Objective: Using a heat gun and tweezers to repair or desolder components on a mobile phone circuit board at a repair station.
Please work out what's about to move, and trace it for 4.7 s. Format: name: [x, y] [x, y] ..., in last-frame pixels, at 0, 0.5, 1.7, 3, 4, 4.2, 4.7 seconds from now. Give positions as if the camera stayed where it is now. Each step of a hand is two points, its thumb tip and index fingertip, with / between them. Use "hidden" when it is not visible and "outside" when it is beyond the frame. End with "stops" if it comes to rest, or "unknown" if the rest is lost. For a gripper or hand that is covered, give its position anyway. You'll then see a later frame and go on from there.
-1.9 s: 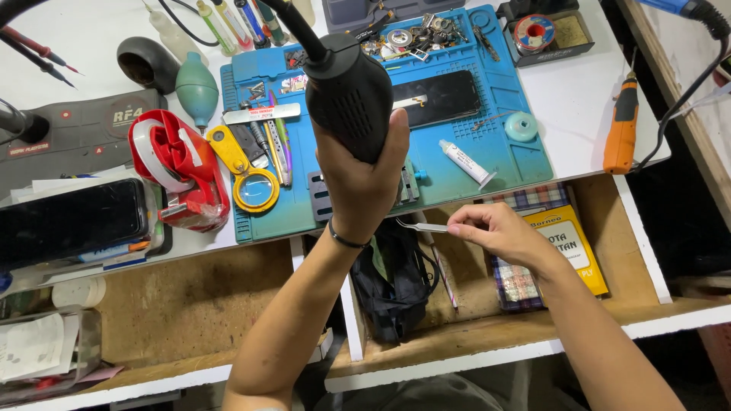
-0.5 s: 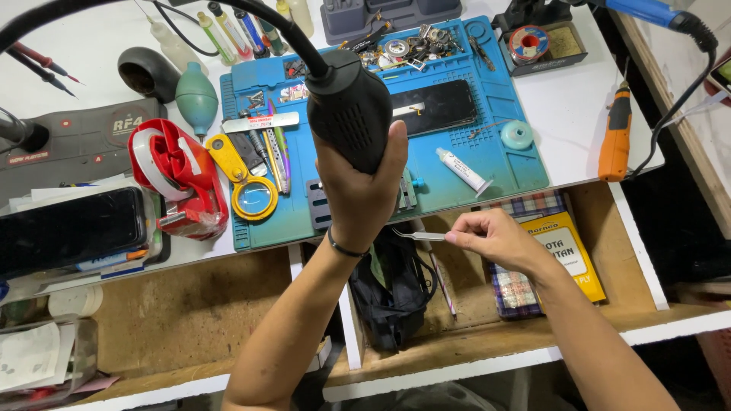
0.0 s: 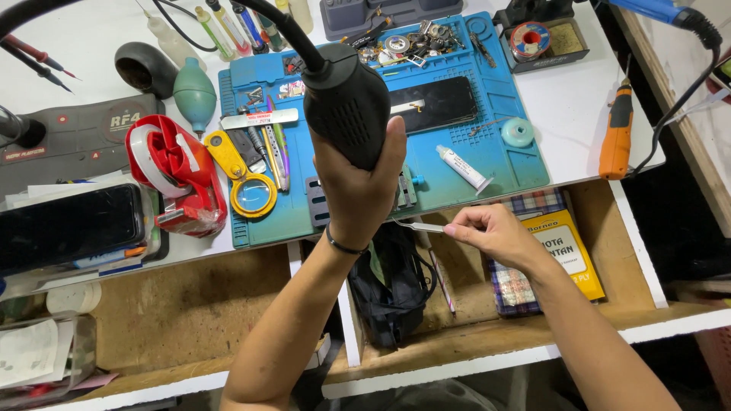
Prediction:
curved metal tweezers: [429, 227] [429, 225] [429, 222] [429, 225] [447, 211] [441, 216] [433, 232]
left hand: [392, 115]/[355, 86] [394, 117]/[351, 82] [391, 119]/[346, 82] [393, 119]/[349, 82] [383, 117]/[340, 81] stops
right hand: [447, 233]/[451, 243] [447, 231]/[449, 240] [448, 228]/[449, 238] [447, 230]/[450, 242] [459, 220]/[462, 241] [458, 225]/[464, 244] [451, 231]/[460, 247]

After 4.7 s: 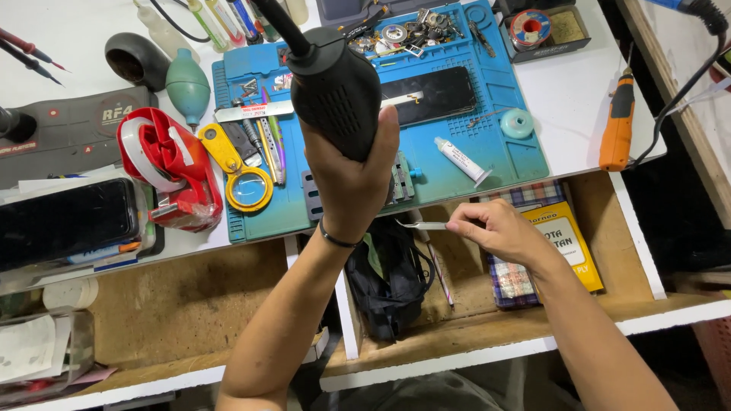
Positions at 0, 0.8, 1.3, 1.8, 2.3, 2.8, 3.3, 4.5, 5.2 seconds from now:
black hot air gun: [336, 92] [340, 94] [339, 93] [337, 95] [336, 93] [334, 93] [331, 93] [348, 97] [351, 99]
left hand: [383, 113]/[338, 77] [388, 113]/[341, 79] [386, 113]/[343, 81] [382, 113]/[338, 82] [385, 114]/[342, 82] [382, 114]/[335, 81] [380, 115]/[330, 80] [393, 116]/[347, 81] [395, 111]/[355, 79]
right hand: [449, 225]/[458, 241] [442, 219]/[443, 232] stops

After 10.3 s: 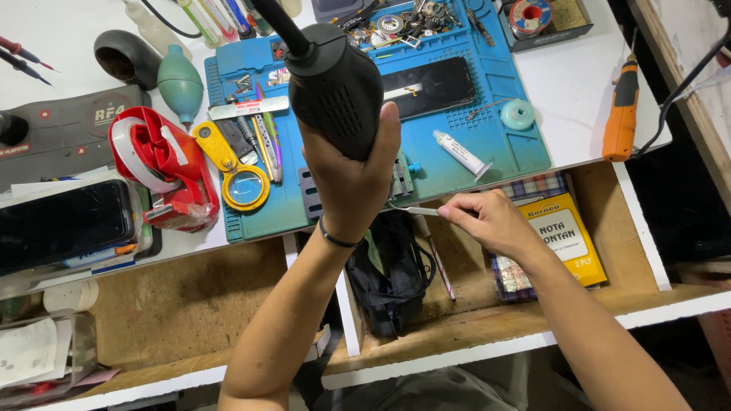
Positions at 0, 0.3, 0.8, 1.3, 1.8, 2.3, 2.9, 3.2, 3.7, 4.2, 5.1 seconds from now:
black hot air gun: [336, 90] [336, 90] [335, 90] [334, 90] [334, 89] [333, 90] [334, 90] [333, 90] [339, 93] [350, 97] [346, 95]
left hand: [384, 106]/[338, 76] [385, 108]/[337, 75] [384, 106]/[337, 73] [385, 109]/[336, 74] [383, 109]/[336, 76] [383, 108]/[334, 74] [383, 107]/[332, 74] [380, 106]/[331, 74] [388, 105]/[344, 76] [393, 103]/[354, 78] [392, 103]/[354, 82]

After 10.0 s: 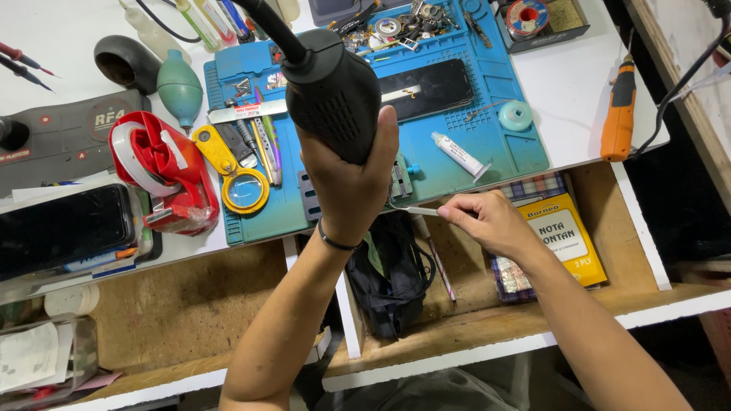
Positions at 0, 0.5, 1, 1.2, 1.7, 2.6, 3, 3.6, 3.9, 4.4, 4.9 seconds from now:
left hand: [383, 108]/[338, 81] [382, 109]/[339, 81] [380, 110]/[335, 80] [379, 111]/[333, 83] [377, 108]/[333, 84] [375, 108]/[329, 82] [375, 107]/[328, 80] [376, 107]/[324, 76] [376, 106]/[328, 79] [375, 108]/[319, 78] [379, 110]/[326, 81]

